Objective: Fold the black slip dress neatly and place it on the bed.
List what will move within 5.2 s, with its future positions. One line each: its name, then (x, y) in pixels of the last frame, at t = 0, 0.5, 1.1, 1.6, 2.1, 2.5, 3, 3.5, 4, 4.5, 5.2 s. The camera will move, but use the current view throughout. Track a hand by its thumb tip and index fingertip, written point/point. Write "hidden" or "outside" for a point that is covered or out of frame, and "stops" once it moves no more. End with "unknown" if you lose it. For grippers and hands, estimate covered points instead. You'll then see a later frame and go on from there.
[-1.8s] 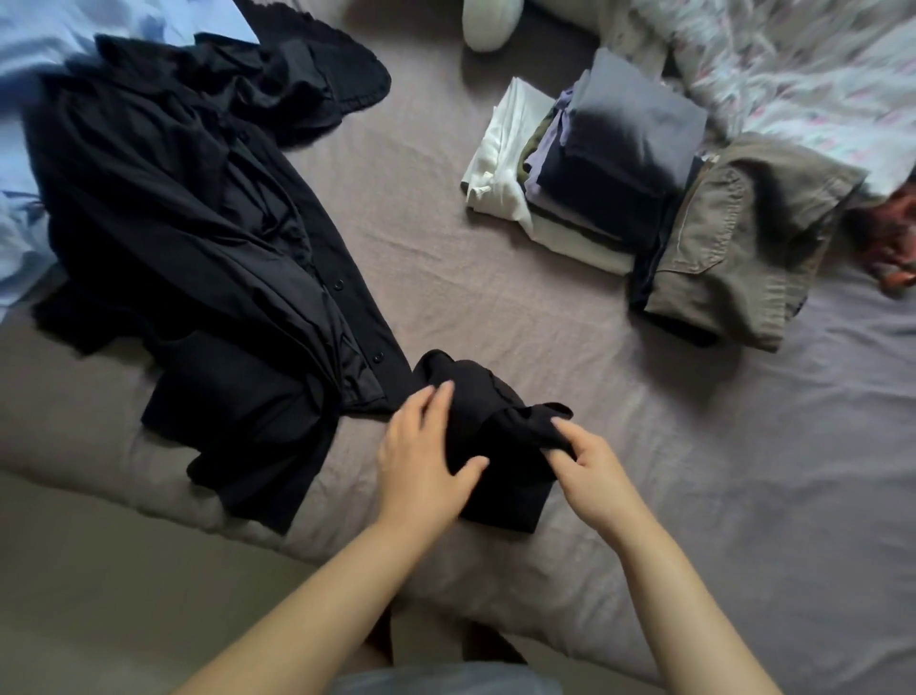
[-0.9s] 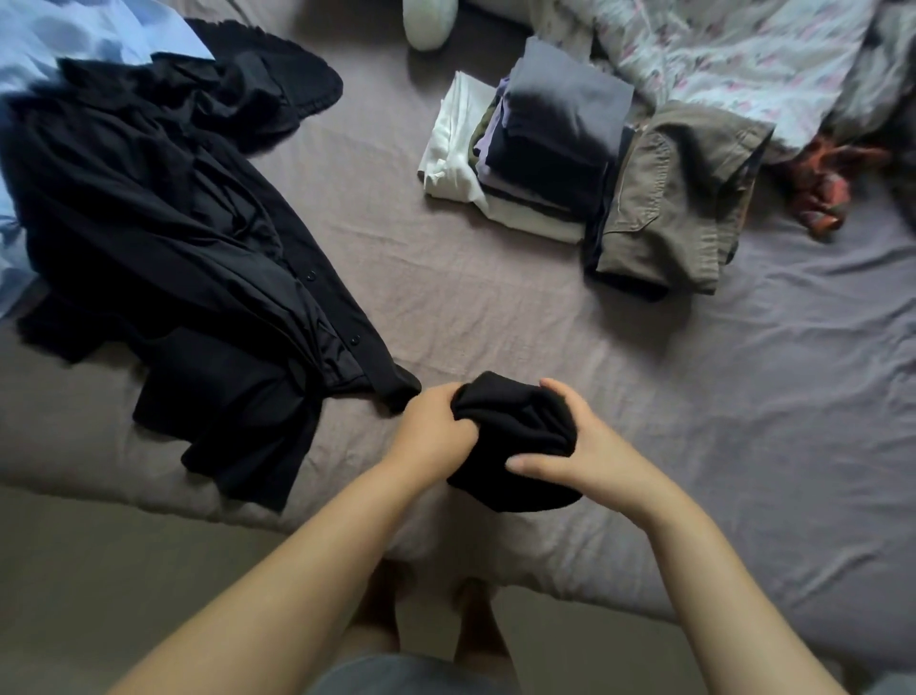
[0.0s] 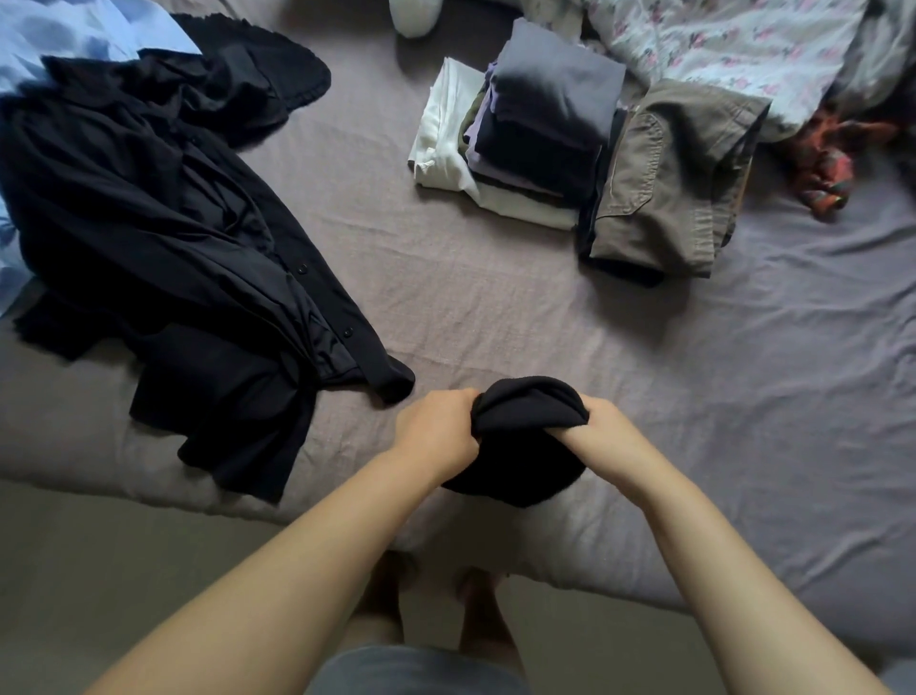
black slip dress: (521, 438) (526, 457) (570, 418) (577, 402) (591, 394) (640, 404) (729, 322) outside outside outside (520, 323)
left hand: (466, 423)/(475, 408) (508, 416)/(503, 415) (535, 412)/(540, 403) (524, 375)/(547, 366) (547, 379)/(557, 363) (632, 345)/(660, 318) (622, 104)/(616, 32) unknown
right hand: (538, 421)/(524, 416) (541, 423)/(526, 421) (581, 377)/(549, 380) (628, 400)/(615, 426) (546, 415)/(569, 417) (552, 406)/(529, 412) outside unknown

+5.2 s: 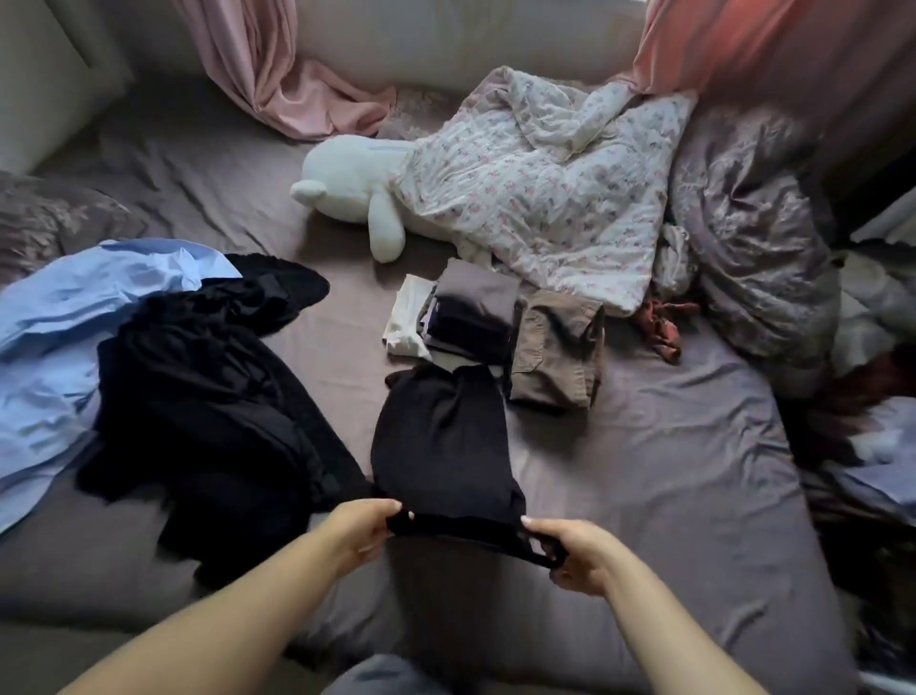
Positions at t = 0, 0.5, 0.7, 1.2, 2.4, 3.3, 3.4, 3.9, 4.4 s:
black slip dress: (447, 451) (438, 496) (439, 498) (436, 494) (437, 485) stops
left hand: (396, 510)/(403, 514) (378, 646)/(374, 645) (377, 661)/(372, 653) (364, 673)/(365, 663) (372, 628)/(373, 634) (355, 650)/(353, 649) (353, 650)/(352, 649) (354, 644)/(355, 647) (355, 630)/(356, 634)
right hand: (518, 526)/(527, 540) (491, 644)/(493, 657) (468, 678)/(468, 684) outside (519, 597)/(518, 601) (474, 674)/(471, 665) (478, 668)/(476, 660) (483, 640)/(481, 638) (498, 632)/(495, 639)

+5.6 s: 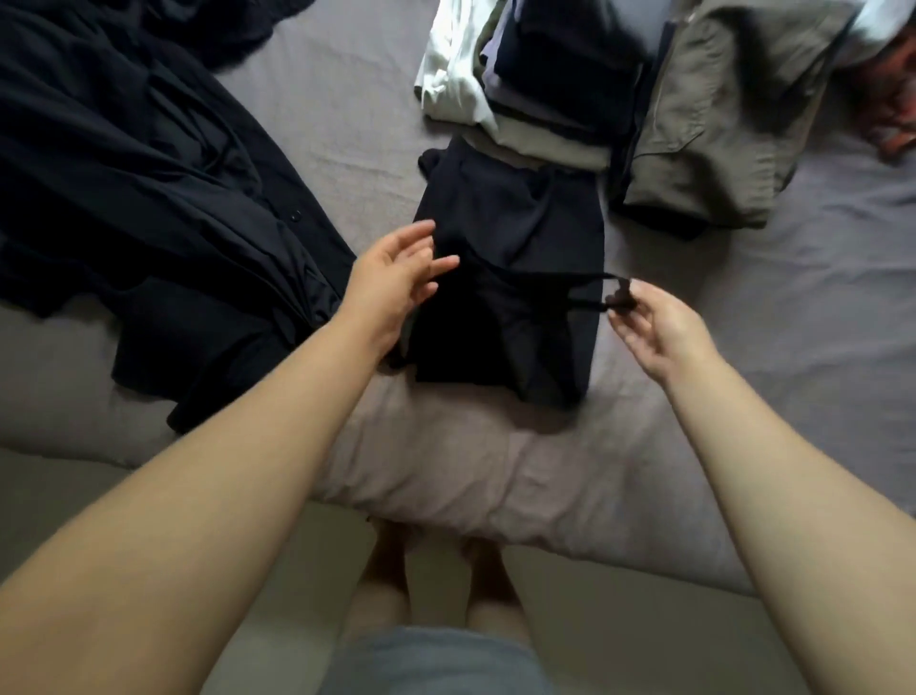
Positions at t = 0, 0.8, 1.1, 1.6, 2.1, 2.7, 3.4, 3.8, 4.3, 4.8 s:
black slip dress: (508, 279) (507, 264) (498, 288) (494, 300) (489, 302) (495, 281) (500, 287) (503, 337) (503, 364) (512, 383)
left hand: (425, 257)/(435, 232) (428, 330)/(414, 327) (365, 342)/(361, 339) (417, 309)/(417, 275) (432, 318)/(436, 302) (430, 209)/(419, 190) (400, 372)/(401, 355) (390, 418)/(388, 393) (374, 436)/(367, 432) (377, 449)/(367, 442)
right hand: (628, 287)/(627, 284) (572, 329)/(584, 354) (603, 351)/(630, 380) (570, 335)/(578, 337) (556, 239)/(557, 239) (583, 222)/(583, 221) (609, 343)/(620, 342) (607, 423)/(622, 435) (630, 448)/(631, 461) (644, 477)/(646, 479)

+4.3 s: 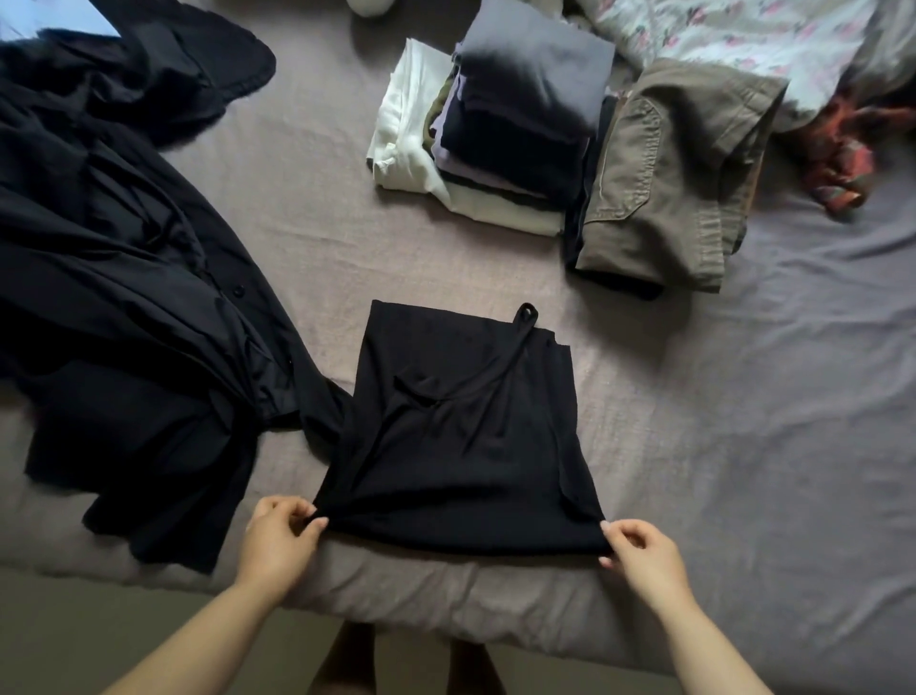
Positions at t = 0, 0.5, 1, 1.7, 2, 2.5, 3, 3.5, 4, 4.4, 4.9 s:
black slip dress: (464, 436) (473, 456) (480, 384) (482, 369) (484, 397) (476, 404) (476, 387) (498, 380) (470, 481) (472, 446) (472, 444)
left hand: (322, 524)/(313, 521) (324, 540)/(310, 535) (335, 321)/(341, 325) (345, 390)/(344, 392) (366, 419)/(351, 412) (350, 418)/(343, 420) (484, 379)/(473, 386) (416, 382)/(484, 398) (451, 492)/(414, 464) (426, 423)/(403, 441) (446, 396)/(440, 396)
right hand: (604, 526)/(605, 542) (621, 561)/(623, 562) (640, 366)/(639, 359) (590, 413)/(592, 422) (590, 441)/(590, 447) (583, 417)/(582, 423) (539, 375)/(534, 378) (484, 456)/(443, 405) (475, 559)/(419, 541) (511, 394)/(544, 379) (486, 423)/(508, 380)

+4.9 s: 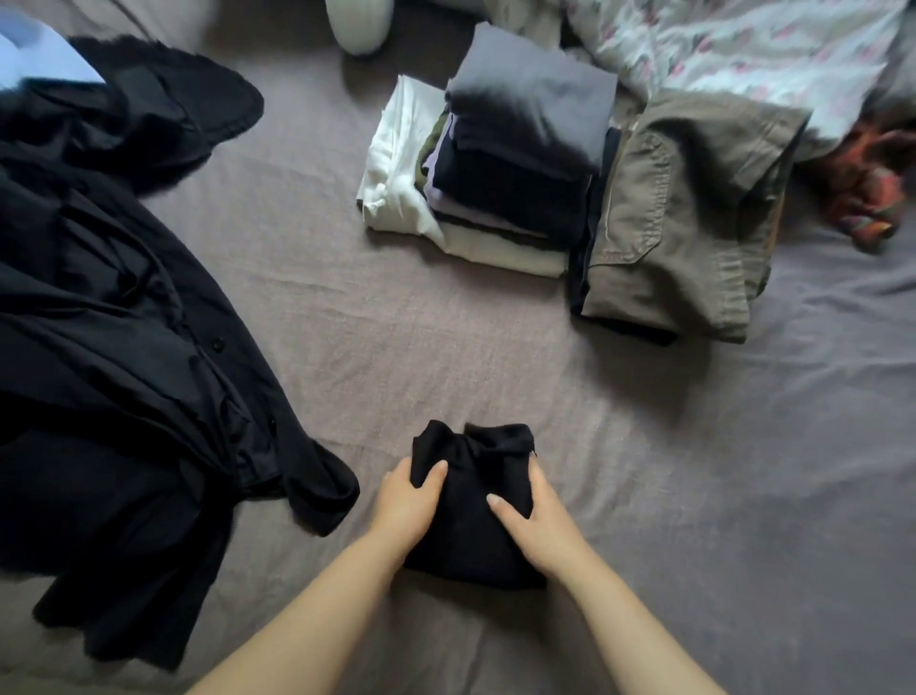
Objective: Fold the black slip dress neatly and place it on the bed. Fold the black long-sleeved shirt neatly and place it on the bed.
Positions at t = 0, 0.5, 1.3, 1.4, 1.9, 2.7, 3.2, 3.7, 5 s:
black slip dress: (472, 506) (549, 90) (532, 107) (517, 101) (530, 91) stops
black long-sleeved shirt: (103, 344) (103, 344) (103, 344) (103, 344) (103, 344) (104, 381) (219, 453) (243, 550) hidden
left hand: (442, 458)/(435, 455) outside (496, 97)/(486, 72) (453, 126)/(442, 100) (157, 411)/(46, 366) (73, 394)/(25, 383) (405, 538)/(379, 433) unknown
right hand: (486, 491)/(510, 438) outside/(606, 45) (535, 105)/(549, 77) (529, 91)/(556, 52) (210, 421)/(235, 371) (226, 555)/(182, 577) (401, 544)/(423, 501) unknown

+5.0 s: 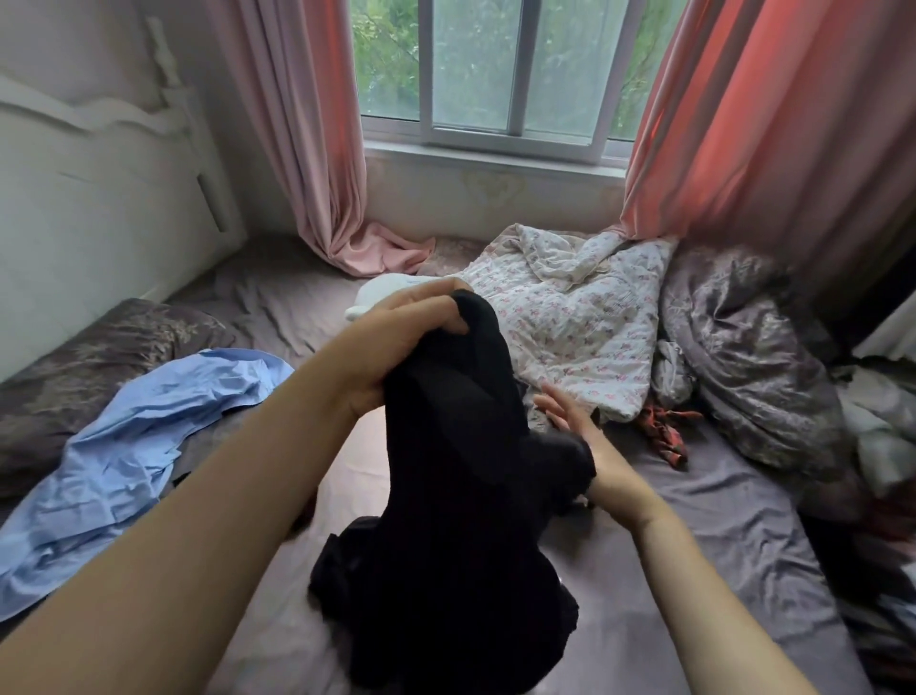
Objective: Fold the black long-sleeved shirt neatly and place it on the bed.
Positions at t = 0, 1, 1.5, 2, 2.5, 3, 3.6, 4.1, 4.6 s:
black long-sleeved shirt: (455, 509) (405, 591) (402, 601) (408, 590) (404, 586) (387, 550) (409, 515) (413, 513) (414, 453)
left hand: (460, 334)/(478, 325) (432, 483)/(438, 496) (343, 510)/(380, 476) (429, 567)/(438, 504) (403, 531)/(415, 486) (413, 441)/(430, 422) (343, 376)/(368, 351) (343, 386)/(372, 367) (367, 309)/(376, 293)
right hand: (532, 452)/(533, 394) (455, 523)/(458, 520) (465, 537)/(460, 552) (457, 469)/(440, 490) (458, 462)/(438, 473) (452, 506)/(465, 492) (555, 438)/(561, 415) (563, 445)/(550, 421) (546, 358)/(540, 327)

